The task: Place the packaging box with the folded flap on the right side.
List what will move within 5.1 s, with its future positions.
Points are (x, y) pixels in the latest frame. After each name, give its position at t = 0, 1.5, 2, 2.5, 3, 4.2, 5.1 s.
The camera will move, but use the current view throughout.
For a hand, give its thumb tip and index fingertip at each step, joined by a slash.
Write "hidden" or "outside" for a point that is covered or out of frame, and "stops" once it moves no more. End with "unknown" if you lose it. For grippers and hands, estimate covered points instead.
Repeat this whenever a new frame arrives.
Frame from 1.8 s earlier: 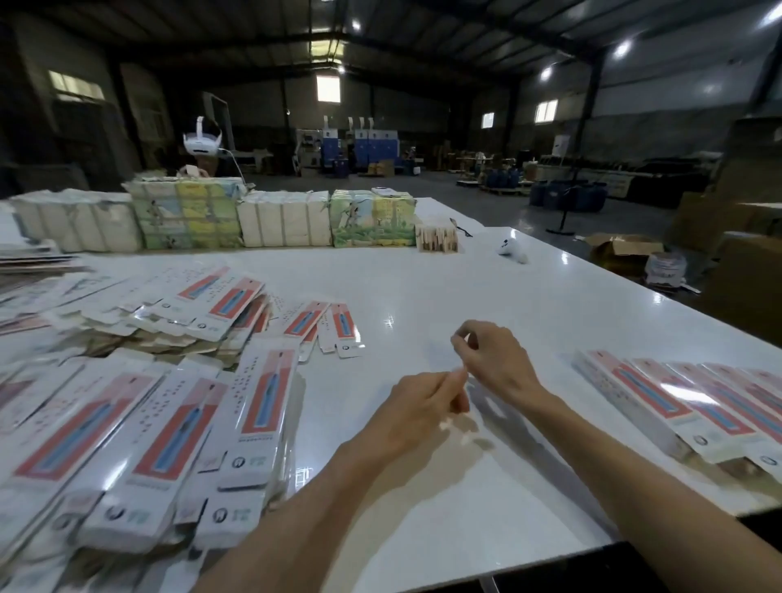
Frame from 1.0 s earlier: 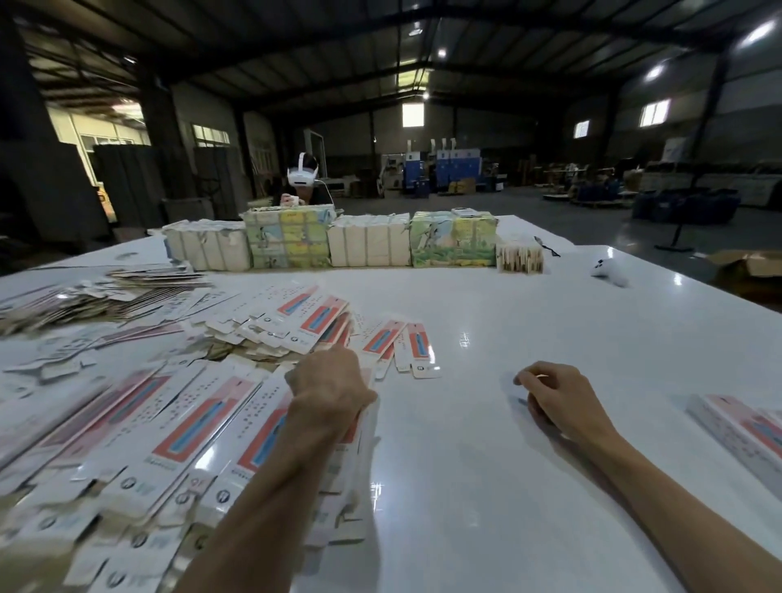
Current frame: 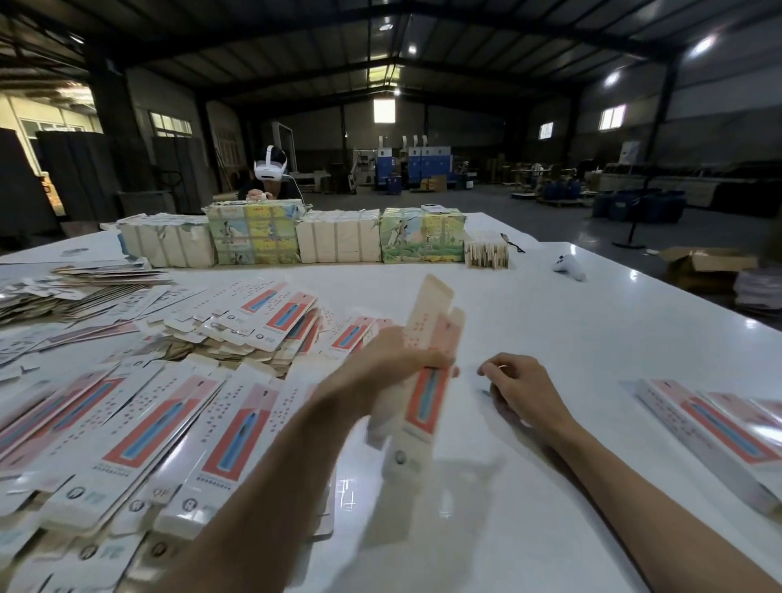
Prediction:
white and pink toothbrush box: (422, 391) (458, 407) (473, 411) (472, 421) (479, 425) (457, 413) (485, 404)
left hand: (448, 357)/(438, 351) (443, 349)/(475, 374) (476, 350)/(461, 333) (506, 396)/(466, 342) (518, 409)/(482, 354) (499, 393)/(459, 343) (467, 348)/(490, 360)
right hand: (490, 368)/(483, 382) (478, 348)/(482, 328) (479, 346)/(481, 326) (489, 342)/(479, 344) (500, 334)/(478, 347) (481, 353)/(475, 343) (458, 388)/(463, 359)

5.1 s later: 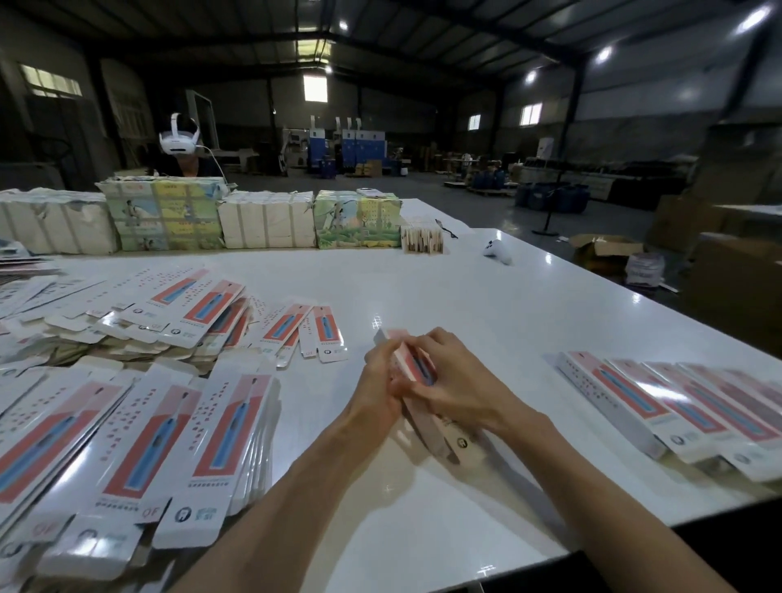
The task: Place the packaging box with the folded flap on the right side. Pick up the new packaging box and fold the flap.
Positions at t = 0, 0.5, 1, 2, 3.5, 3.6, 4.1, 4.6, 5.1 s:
white and pink toothbrush box: (426, 391) (602, 399) (617, 399) stops
white and pink toothbrush box: (220, 446) (220, 446) (220, 446) (227, 448) (415, 386) (414, 403) (409, 415) (389, 400) (404, 401)
left hand: (406, 333)/(428, 343) (450, 403)/(466, 403) (448, 407)/(464, 408) (260, 404)/(205, 385) (405, 321)/(413, 338) (386, 324)/(418, 352) (383, 329)/(416, 363) (391, 325)/(418, 360) (375, 328)/(376, 314)
right hand: (398, 374)/(402, 344) (563, 382)/(566, 365) (521, 353)/(523, 337) (424, 368)/(418, 381) (435, 350)/(425, 360) (447, 343)/(435, 341) (410, 344)/(405, 338) (408, 329)/(411, 312) (414, 329)/(420, 317)

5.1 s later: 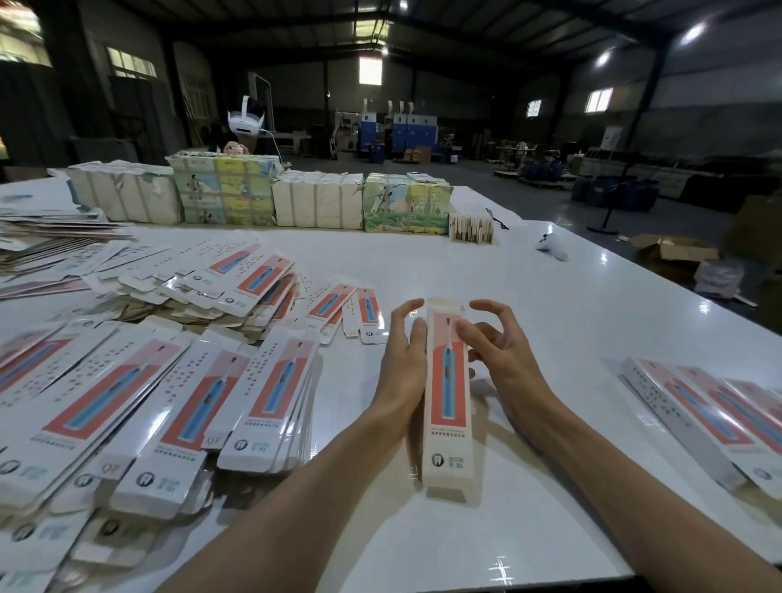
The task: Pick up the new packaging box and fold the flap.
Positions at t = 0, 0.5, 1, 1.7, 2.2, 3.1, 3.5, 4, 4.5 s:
white and pink toothbrush box: (447, 391) (442, 397) (450, 403) (454, 406) (444, 401) (498, 382) (668, 420) (697, 422) (697, 422)
left hand: (422, 314)/(424, 299) (477, 366)/(441, 313) (491, 377)/(456, 325) (490, 384)/(454, 317) (478, 371)/(443, 318) (455, 322)/(483, 335) (491, 400)/(507, 402) (490, 400)/(505, 402) (435, 344)/(439, 331)
right hand: (462, 318)/(469, 307) (462, 321)/(452, 326) (479, 319)/(460, 319) (480, 320)/(466, 324) (460, 327)/(453, 321) (459, 356)/(474, 316) (626, 400)/(634, 380) (547, 347)/(554, 325) (476, 347)/(461, 341)

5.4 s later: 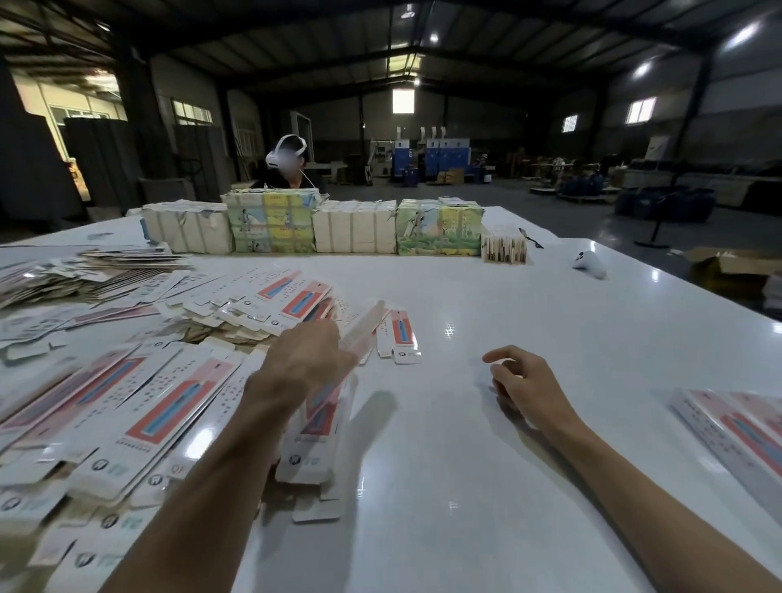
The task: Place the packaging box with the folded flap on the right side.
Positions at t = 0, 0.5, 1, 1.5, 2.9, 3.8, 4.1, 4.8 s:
white and pink toothbrush box: (332, 381) (481, 409) (477, 418) (470, 405) (479, 422) (480, 428) stops
left hand: (355, 355)/(335, 352) (492, 358)/(494, 367) (461, 342)/(488, 376) (473, 340)/(502, 378) (518, 403)/(477, 343) (520, 411)/(483, 340) stops
right hand: (496, 367)/(483, 363) (513, 347)/(504, 342) (490, 346)/(484, 344) (496, 336)/(493, 325) (509, 337)/(505, 338) (511, 342)/(497, 348) (512, 343)/(496, 347) (516, 350)/(498, 352)

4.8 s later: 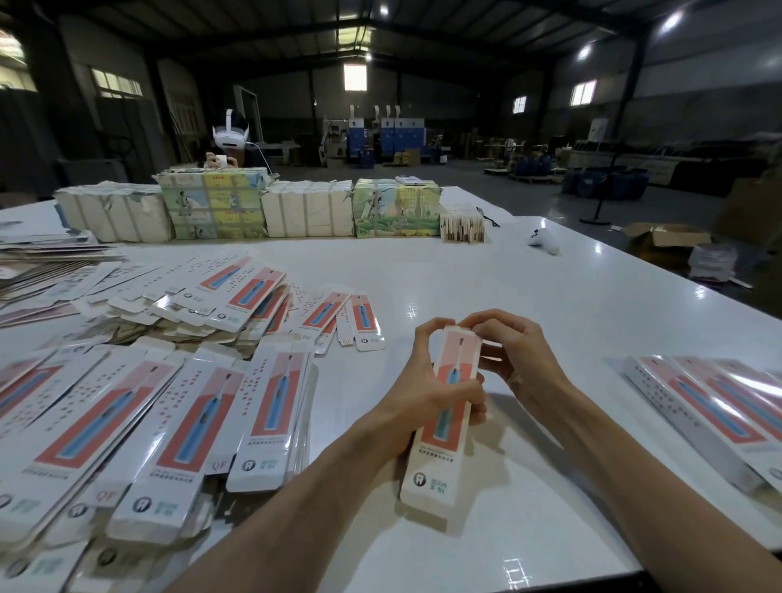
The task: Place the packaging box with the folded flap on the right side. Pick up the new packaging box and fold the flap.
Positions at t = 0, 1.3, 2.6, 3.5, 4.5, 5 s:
white and pink toothbrush box: (444, 413) (499, 351) (679, 405) stops
white and pink toothbrush box: (270, 411) (270, 411) (270, 411) (270, 404) (439, 395) (440, 402)
left hand: (485, 391)/(453, 324) (471, 363)/(477, 356) (409, 331)/(410, 328) (305, 380)/(251, 305) (433, 336)/(449, 347) (413, 330)/(444, 363)
right hand: (479, 330)/(462, 334) (482, 354)/(491, 317) (490, 348)/(481, 358) (485, 351)/(478, 362) (483, 339)/(477, 339) (442, 331)/(440, 328)

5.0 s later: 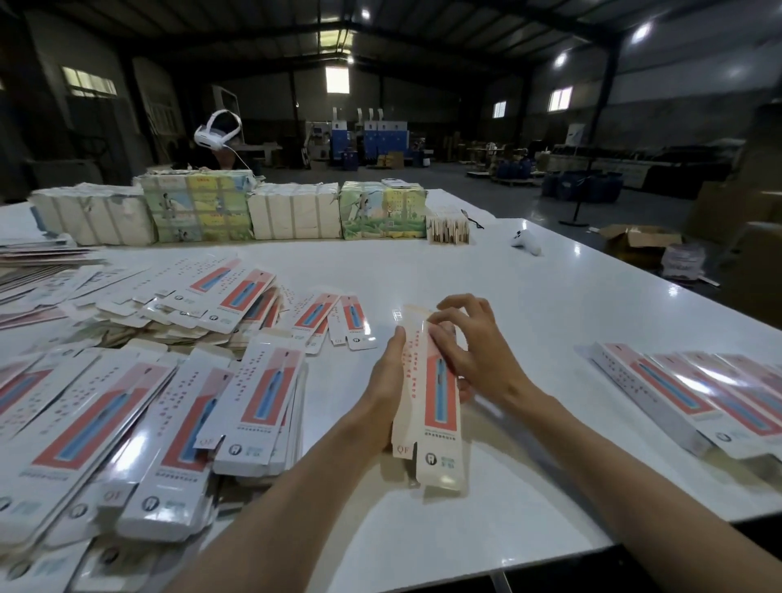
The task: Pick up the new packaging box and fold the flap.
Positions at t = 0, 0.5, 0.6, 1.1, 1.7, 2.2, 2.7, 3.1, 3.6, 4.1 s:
white and pink toothbrush box: (433, 396) (428, 394) (422, 391) (435, 386) (430, 394) (435, 405) (437, 408) (434, 408) (424, 401) (450, 392)
left hand: (405, 327)/(436, 359) (432, 327)/(453, 366) (422, 325)/(448, 360) (413, 315)/(410, 292) (467, 376)/(426, 310) (478, 390)/(440, 328) (475, 391)/(439, 320) (472, 388)/(440, 317) (459, 381)/(422, 315) (431, 341)/(449, 342)
right hand: (433, 328)/(431, 326) (443, 317)/(440, 311) (434, 323)/(441, 301) (442, 318)/(454, 306) (437, 326)/(432, 319) (462, 320)/(446, 319) (462, 318)/(450, 323) (462, 319)/(444, 322) (446, 328)/(439, 326) (430, 340)/(423, 331)

